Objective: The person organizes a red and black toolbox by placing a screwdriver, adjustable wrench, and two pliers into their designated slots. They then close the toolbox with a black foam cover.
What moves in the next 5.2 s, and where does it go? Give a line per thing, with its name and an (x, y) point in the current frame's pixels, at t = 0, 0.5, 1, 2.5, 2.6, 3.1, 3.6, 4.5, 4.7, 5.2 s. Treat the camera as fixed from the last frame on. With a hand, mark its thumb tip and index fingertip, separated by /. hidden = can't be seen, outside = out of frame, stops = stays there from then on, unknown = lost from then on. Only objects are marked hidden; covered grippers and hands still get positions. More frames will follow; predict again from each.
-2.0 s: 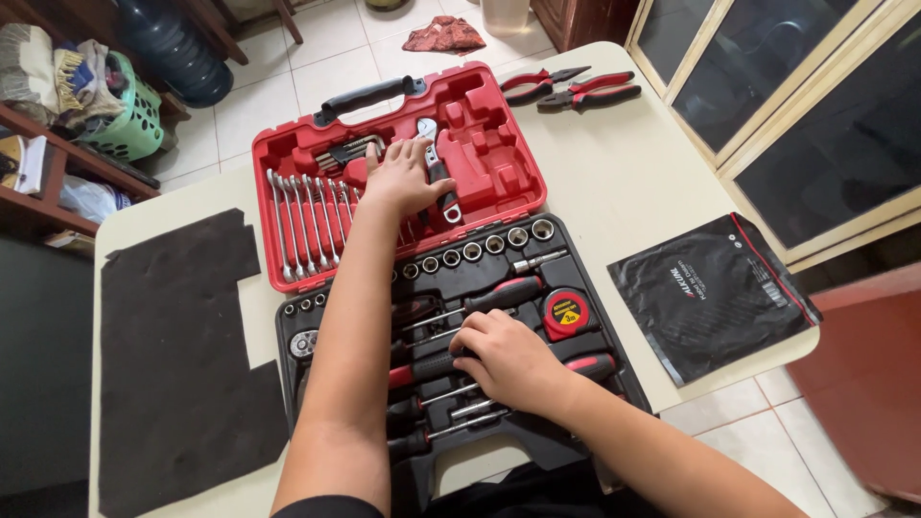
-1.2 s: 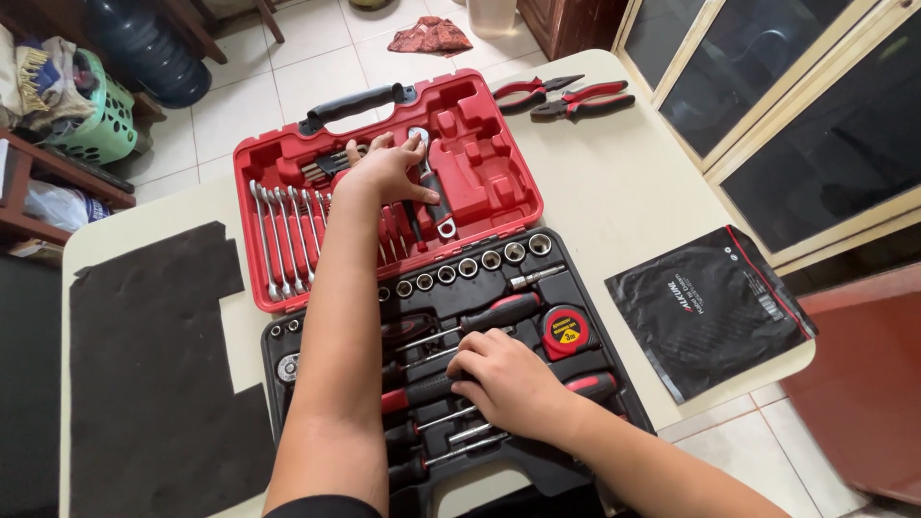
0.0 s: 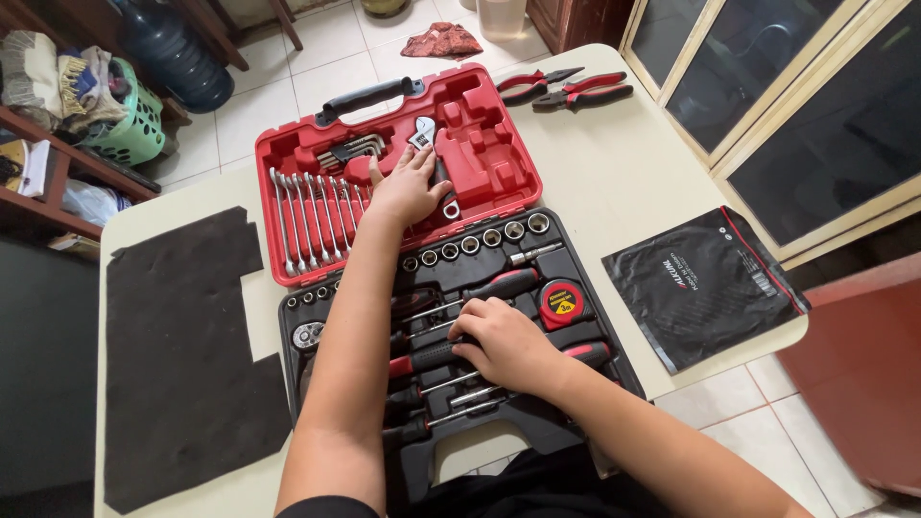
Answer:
red and black combination pliers: (571, 95) (571, 95) (571, 95) (571, 95) (571, 95) (569, 93) (568, 98) (579, 117) (577, 126) (561, 124)
left hand: (449, 182)/(434, 154) (462, 194)/(431, 154) (442, 251)/(405, 209) (409, 308)/(364, 269) stops
right hand: (454, 349)/(457, 339) (454, 348)/(456, 338) (453, 342)/(455, 329) (521, 145)/(546, 92) (532, 130)/(558, 81) (551, 102)/(578, 59) (552, 107)/(573, 72) (562, 127)/(595, 110) (561, 137)/(598, 122) (542, 139)/(582, 124)

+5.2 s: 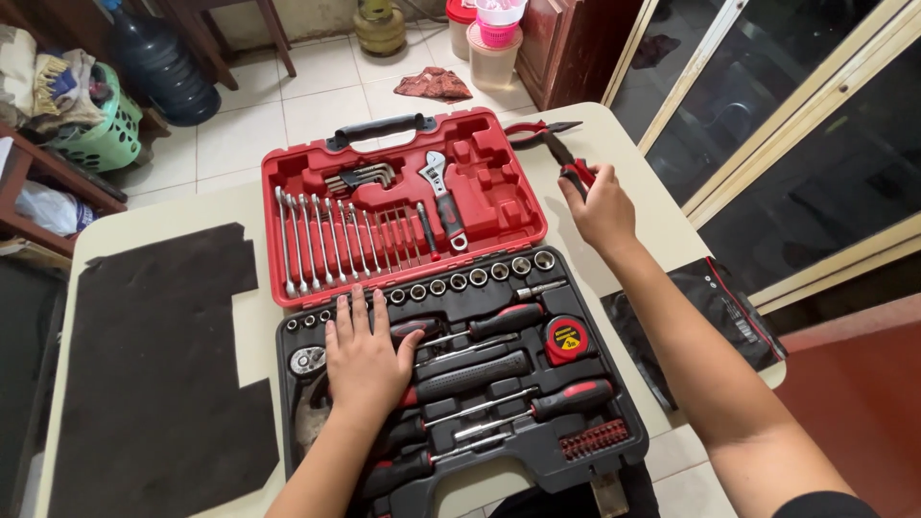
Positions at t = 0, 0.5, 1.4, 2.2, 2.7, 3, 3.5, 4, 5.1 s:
red and black combination pliers: (573, 170) (509, 211) (447, 275) (444, 274) (445, 272) (455, 265) (466, 252) (463, 249) (479, 228)
left hand: (422, 334)/(377, 295) (425, 329)/(382, 296) (433, 334)/(423, 328) (424, 328)/(413, 317) (438, 332)/(424, 317) stops
right hand: (558, 182)/(593, 172) (493, 224)/(501, 227) (454, 300)/(446, 288) (446, 296)/(432, 279) (446, 292)/(435, 281) (453, 279)/(450, 271) (497, 241)/(466, 255) (459, 283)/(490, 240) (513, 231)/(470, 238)

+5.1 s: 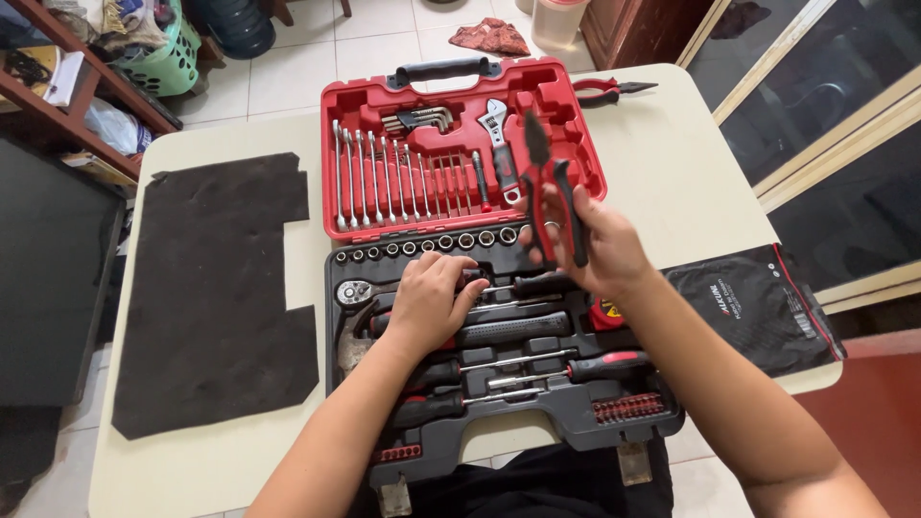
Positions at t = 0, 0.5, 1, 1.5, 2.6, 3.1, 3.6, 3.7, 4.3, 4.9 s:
red and black combination pliers: (547, 177) (577, 134) (564, 139) (561, 141) stops
right hand: (581, 185)/(534, 188) (558, 153)/(596, 131) (547, 162)/(585, 135) (543, 157)/(581, 134) (555, 177)/(551, 141) (570, 172)/(563, 134) (577, 180)/(561, 144) (577, 180)/(563, 143) (565, 190)/(555, 146) (563, 183)/(562, 141)

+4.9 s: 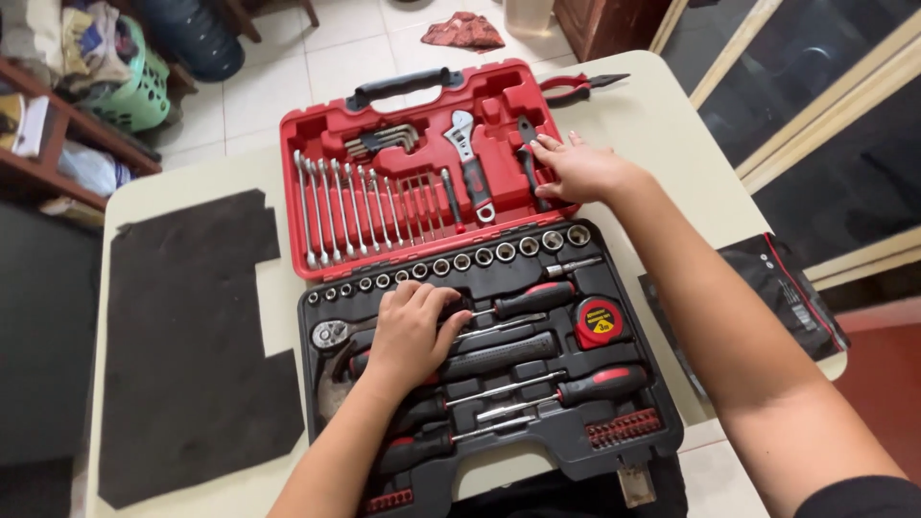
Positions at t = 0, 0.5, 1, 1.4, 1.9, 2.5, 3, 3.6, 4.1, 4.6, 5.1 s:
red and black long-nose pliers: (583, 86) (583, 86) (583, 86) (583, 86) (583, 86) (583, 86) (583, 86) (582, 86) (596, 113) (639, 94) (590, 192)
right hand: (536, 192)/(532, 147) (529, 194)/(528, 157) (531, 179)/(523, 151) (535, 183)/(523, 152) (520, 216)/(524, 171) (530, 185)/(537, 133) (556, 111)/(562, 76) (560, 104)/(552, 74) (571, 121)/(584, 101) (645, 59)/(627, 76) (592, 154)/(592, 151)

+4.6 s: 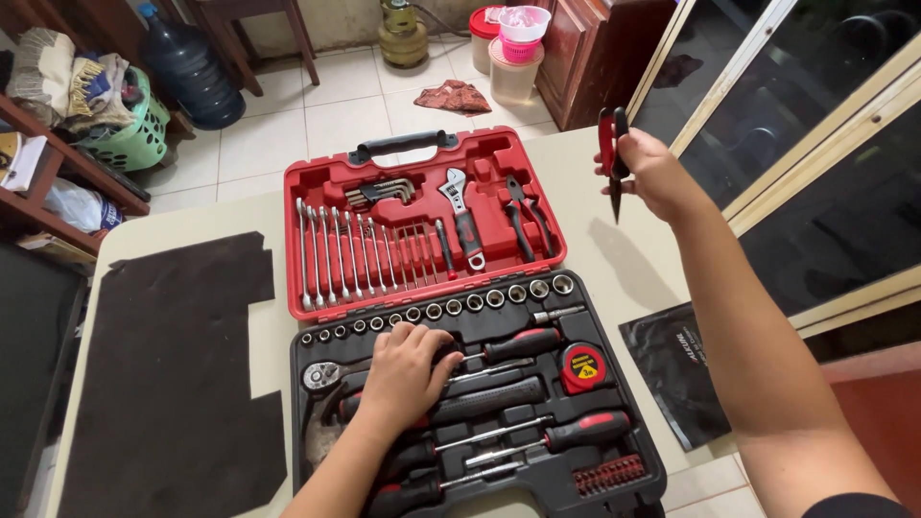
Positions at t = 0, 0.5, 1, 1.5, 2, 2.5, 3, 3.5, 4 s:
red and black long-nose pliers: (614, 163) (575, 246) (561, 269) (565, 280) (549, 239) (509, 172) (488, 176) stops
right hand: (619, 134)/(604, 147) (576, 212)/(576, 209) (567, 261)/(542, 235) (563, 248)/(547, 233) (545, 212)/(530, 194) (505, 147)/(502, 140) (485, 158)/(482, 156) (483, 159)/(496, 165) (482, 162)/(500, 171)

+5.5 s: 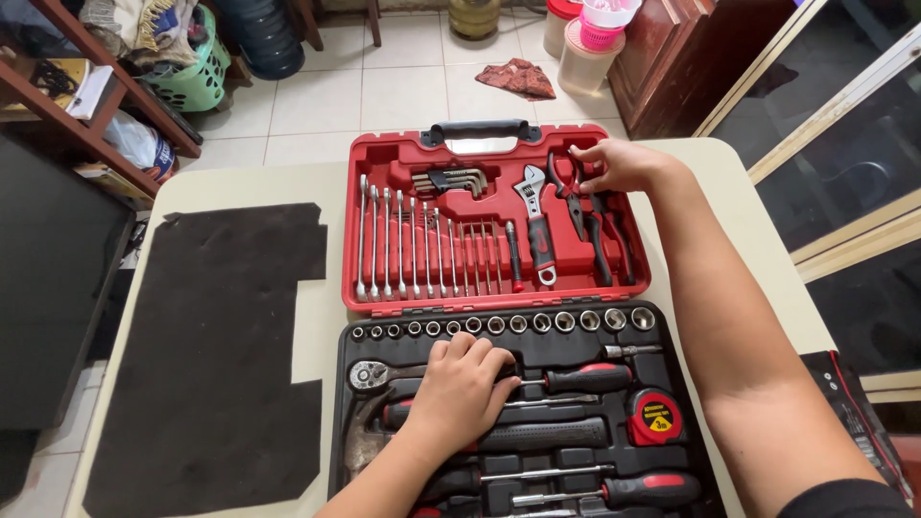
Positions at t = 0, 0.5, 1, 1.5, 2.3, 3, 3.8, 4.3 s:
red and black long-nose pliers: (568, 190) (571, 187) (571, 193) (575, 191) (573, 192) (569, 197) (578, 205) (586, 221)
left hand: (517, 381)/(506, 364) (516, 378)/(506, 364) (517, 382)/(509, 367) (517, 382)/(511, 367) (518, 379)/(512, 364) (518, 383)/(512, 368) (512, 387)/(507, 368) (503, 377)/(483, 348)
right hand: (578, 193)/(571, 150) (578, 192)/(572, 150) (575, 195)/(570, 153) (581, 187)/(578, 170) (585, 187)/(548, 175) (593, 194)/(545, 171) (559, 272)/(567, 215) (545, 388)/(560, 308)

